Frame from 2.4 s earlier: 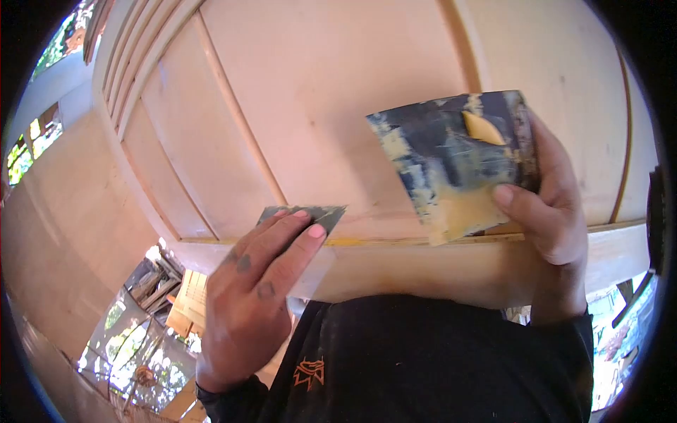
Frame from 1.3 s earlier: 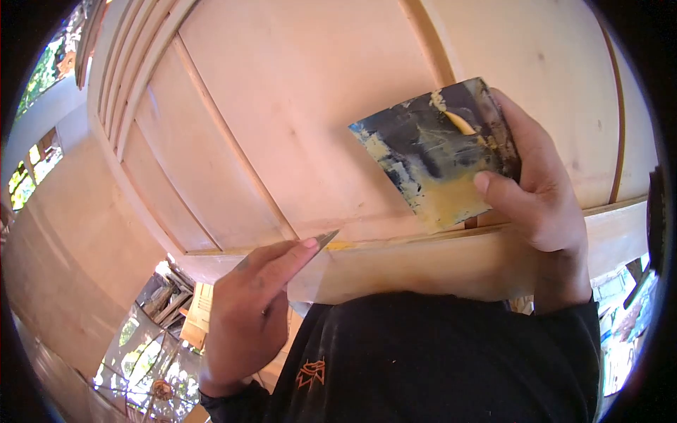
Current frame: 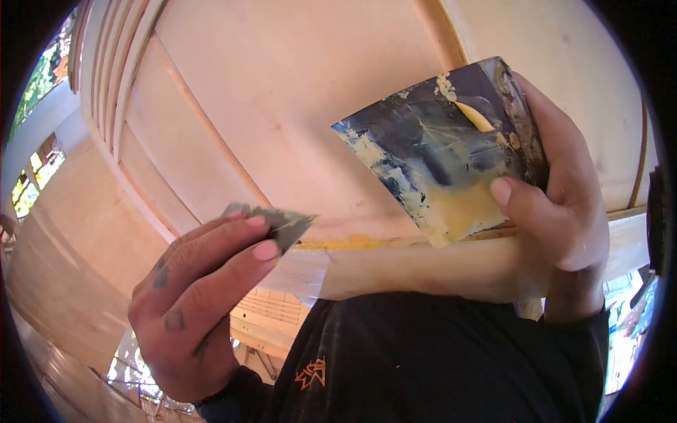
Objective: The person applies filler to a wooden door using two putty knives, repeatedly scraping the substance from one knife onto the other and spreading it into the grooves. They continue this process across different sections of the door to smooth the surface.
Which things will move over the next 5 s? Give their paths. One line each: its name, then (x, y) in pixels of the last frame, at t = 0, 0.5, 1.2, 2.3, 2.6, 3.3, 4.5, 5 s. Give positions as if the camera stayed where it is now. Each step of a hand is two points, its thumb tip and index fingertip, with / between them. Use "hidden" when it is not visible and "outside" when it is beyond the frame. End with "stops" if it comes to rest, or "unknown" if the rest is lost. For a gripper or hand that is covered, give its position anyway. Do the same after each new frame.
small dark putty knife: (270, 233) (334, 220) (335, 260) (297, 238) (275, 241) (315, 237) (263, 233) (198, 258)
large filler-stained putty knife: (446, 148) (478, 204) (462, 125) (470, 113) (466, 115) (487, 134) (494, 104) (441, 149)
left hand: (247, 276)/(265, 247) (389, 277)/(436, 254) (330, 297)/(365, 255) (305, 280)/(338, 245) (307, 284)/(321, 249) (350, 293)/(350, 264) (289, 280)/(298, 259) (202, 278)/(181, 237)
right hand: (509, 195)/(496, 77) (502, 231)/(453, 136) (515, 170)/(498, 59) (519, 165)/(511, 50) (520, 165)/(509, 55) (540, 179)/(500, 63) (555, 148)/(554, 62) (508, 190)/(480, 58)

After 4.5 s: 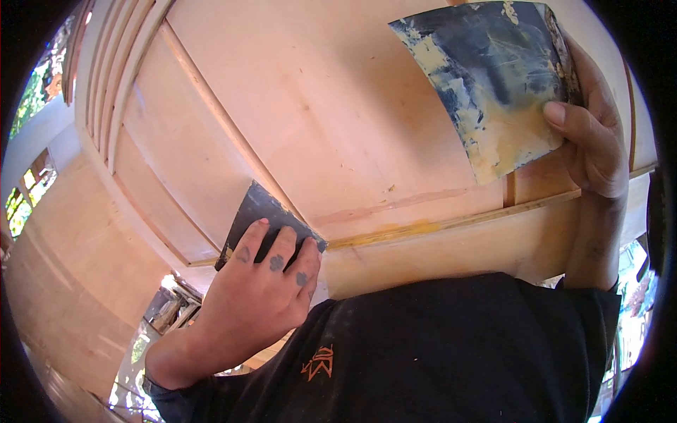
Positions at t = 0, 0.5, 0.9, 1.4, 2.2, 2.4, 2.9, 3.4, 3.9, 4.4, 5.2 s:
small dark putty knife: (267, 233) (198, 244) (250, 354) (226, 320) (397, 212) (395, 219) (328, 242) (390, 203) (274, 245) (194, 222) (203, 212)
large filler-stained putty knife: (492, 85) (456, 111) (344, 261) (456, 296) (606, 199) (585, 236) (561, 296) (552, 304) stops
left hand: (297, 283)/(306, 259) (201, 270)/(179, 218) (287, 354)/(274, 407) (244, 348)/(185, 293) (420, 279)/(449, 240) (415, 282)/(435, 249) (348, 294)/(365, 267) (389, 283)/(394, 263) (293, 296)/(308, 275) (181, 255)/(173, 207) (187, 235)/(183, 193)
right hand: (554, 115)/(539, 42) (526, 139)/(479, 32) (418, 325)/(380, 154) (498, 349)/(539, 190) (617, 245)/(626, 186) (588, 278)/(603, 228) (555, 328)/(579, 289) (545, 339)/(572, 298) (537, 341)/(566, 301) (539, 334)/(572, 287) (547, 306)/(572, 238)

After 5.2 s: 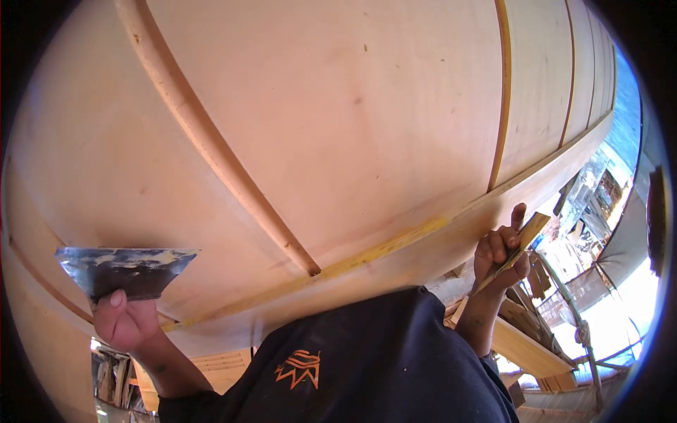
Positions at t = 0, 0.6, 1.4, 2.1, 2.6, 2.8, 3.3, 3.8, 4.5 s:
small dark putty knife: (127, 271) (120, 285) outside (424, 407) (441, 358) (395, 348) (358, 340) (344, 304) (359, 290)
large filler-stained putty knife: (514, 252) (524, 254) (515, 323) (519, 325) (539, 222) (544, 150) (530, 100) (523, 109) (518, 120)
left hand: (118, 311)/(95, 252) (119, 320)/(90, 261) outside (387, 419)/(455, 389) (402, 395)/(455, 347) (371, 395)/(387, 337) (350, 369)/(359, 333) (346, 349)/(374, 293) (364, 325)/(391, 283)
right hand: (514, 255)/(518, 199) (525, 241)/(517, 202) (525, 345)/(545, 273) (511, 342)/(539, 307) (535, 259)/(557, 215) (551, 191)/(562, 150) (552, 145)/(552, 103) (554, 153)/(549, 111) (555, 163)/(558, 122)

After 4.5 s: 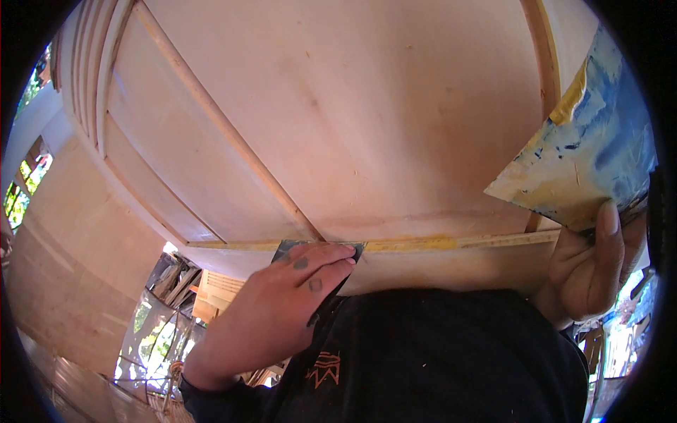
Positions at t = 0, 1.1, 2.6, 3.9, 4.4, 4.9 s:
small dark putty knife: (323, 264) (263, 234) outside (346, 379) (454, 365) (505, 332)
large filler-stained putty knife: (582, 143) (597, 213) outside (513, 339) hidden hidden
left hand: (317, 295)/(352, 272) (293, 291)/(300, 272) outside (337, 378)/(348, 379) (445, 383)/(443, 370) (493, 348)/(507, 327)
right hand: (615, 225)/(636, 164) (594, 280)/(623, 221) outside (508, 355)/(540, 329) unknown

